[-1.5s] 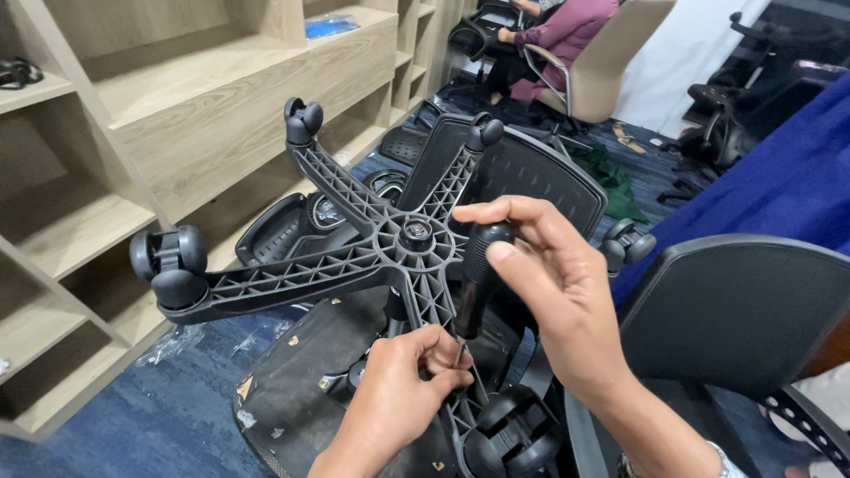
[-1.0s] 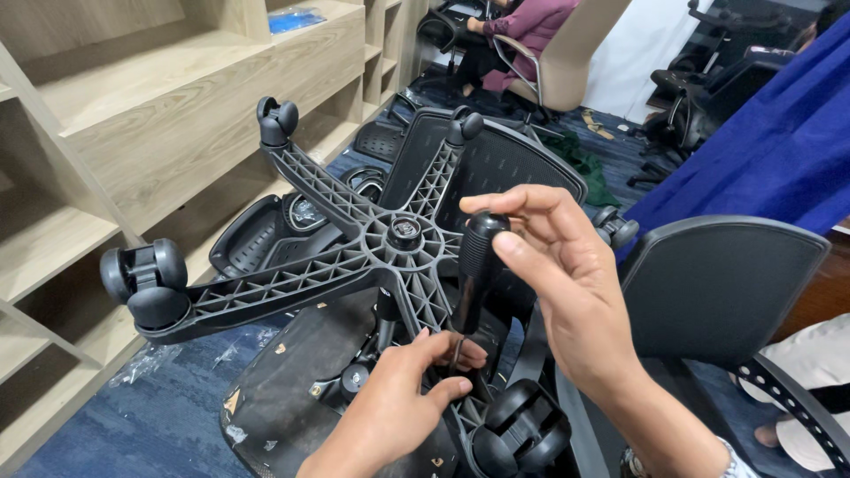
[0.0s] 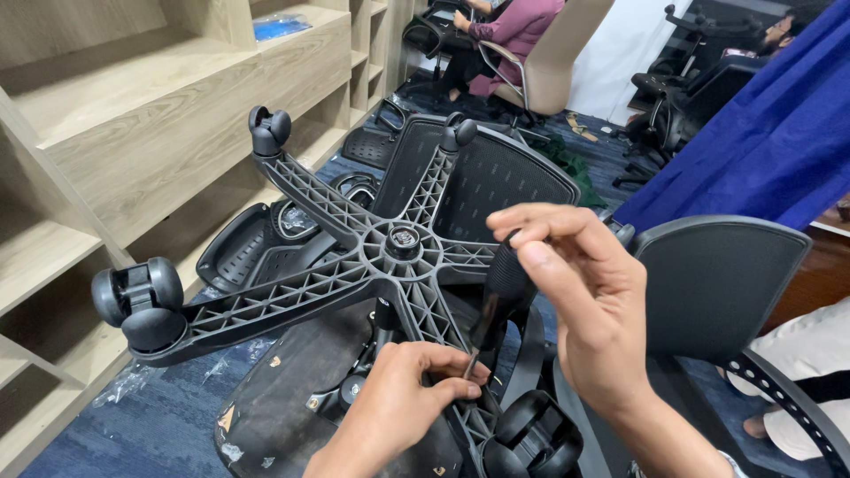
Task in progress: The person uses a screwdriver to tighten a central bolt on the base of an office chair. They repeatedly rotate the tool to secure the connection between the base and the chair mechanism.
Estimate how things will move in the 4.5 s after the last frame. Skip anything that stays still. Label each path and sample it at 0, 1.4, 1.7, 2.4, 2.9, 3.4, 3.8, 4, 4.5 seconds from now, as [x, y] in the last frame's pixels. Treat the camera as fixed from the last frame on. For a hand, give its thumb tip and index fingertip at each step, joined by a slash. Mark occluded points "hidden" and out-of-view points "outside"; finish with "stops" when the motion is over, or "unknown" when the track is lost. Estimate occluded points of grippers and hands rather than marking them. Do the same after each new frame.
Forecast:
black-handled screwdriver: [497, 300] [495, 300] [494, 299] [499, 302] [498, 300] [492, 291] [491, 289] [484, 288] [489, 299]
left hand: [469, 386]/[475, 376] [471, 387]/[481, 378] [476, 389]/[482, 372] [488, 389]/[475, 388] [487, 387]/[485, 383] [480, 382]/[489, 366] [487, 388]/[470, 381] [472, 381]/[485, 370] [480, 388]/[461, 385]
right hand: [530, 252]/[521, 241] [507, 270]/[512, 242] [547, 257]/[518, 228] [550, 264]/[517, 242] [553, 261]/[510, 235] [551, 251]/[513, 216] [513, 257]/[522, 230] [534, 252]/[497, 217] [533, 266]/[515, 234]

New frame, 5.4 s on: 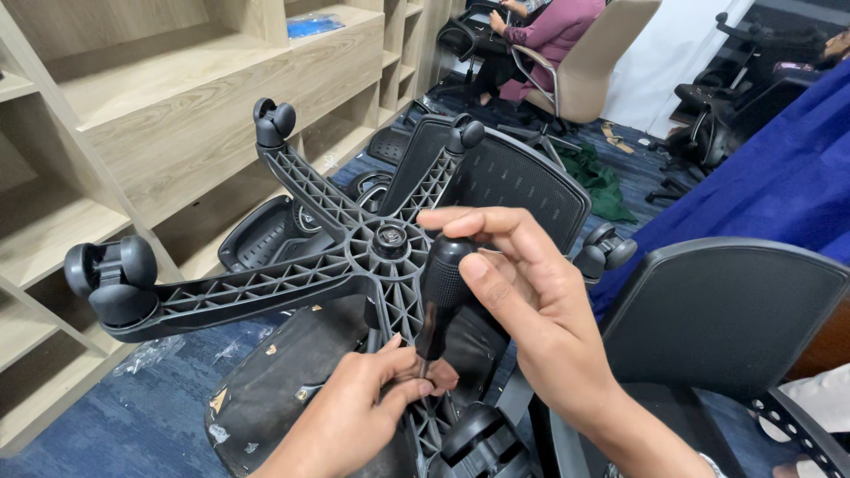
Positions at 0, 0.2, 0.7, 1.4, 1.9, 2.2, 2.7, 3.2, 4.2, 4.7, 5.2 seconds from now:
black-handled screwdriver: [438, 300] [430, 296] [443, 301] [452, 304] [444, 293] [445, 306] [434, 309] [417, 317] [429, 288] [422, 284] [420, 301]
left hand: [425, 387]/[438, 379] [435, 386]/[415, 383] [448, 401]/[424, 381] [424, 389]/[420, 388] [426, 374]/[419, 374] [426, 386]/[407, 384] [417, 383]/[433, 374] [418, 389]/[394, 380] [434, 377]/[407, 375] [417, 378]/[430, 370] [425, 389]/[415, 381]
right hand: [472, 268]/[457, 239] [446, 296]/[455, 254] [446, 274]/[467, 226] [451, 275]/[477, 254] [488, 245]/[452, 225] [436, 278]/[475, 257] [458, 267]/[441, 235] [422, 289]/[432, 258] [452, 248]/[441, 224] [449, 239]/[419, 201] [445, 258]/[410, 236]

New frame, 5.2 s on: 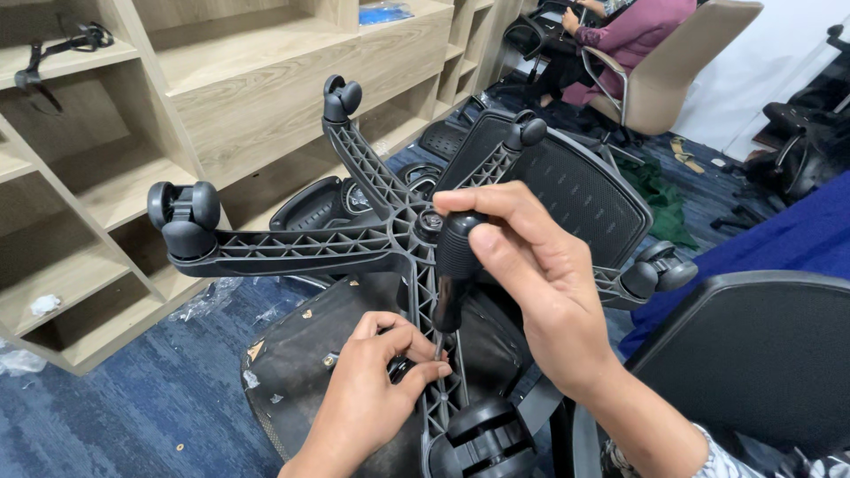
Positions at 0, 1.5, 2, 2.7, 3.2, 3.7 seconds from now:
black-handled screwdriver: [450, 281] [470, 266] [463, 279] [463, 289] [455, 277] [452, 279]
left hand: [444, 371]/[435, 361] [447, 363]/[449, 341] [451, 374]/[434, 361] [440, 375]/[432, 357] [434, 373]/[452, 357] [441, 374]/[433, 349]
right hand: [482, 238]/[450, 212] [514, 207]/[489, 179] [473, 235]/[481, 207] [458, 249]/[456, 211] [493, 223]/[460, 192] [488, 234]/[462, 190]

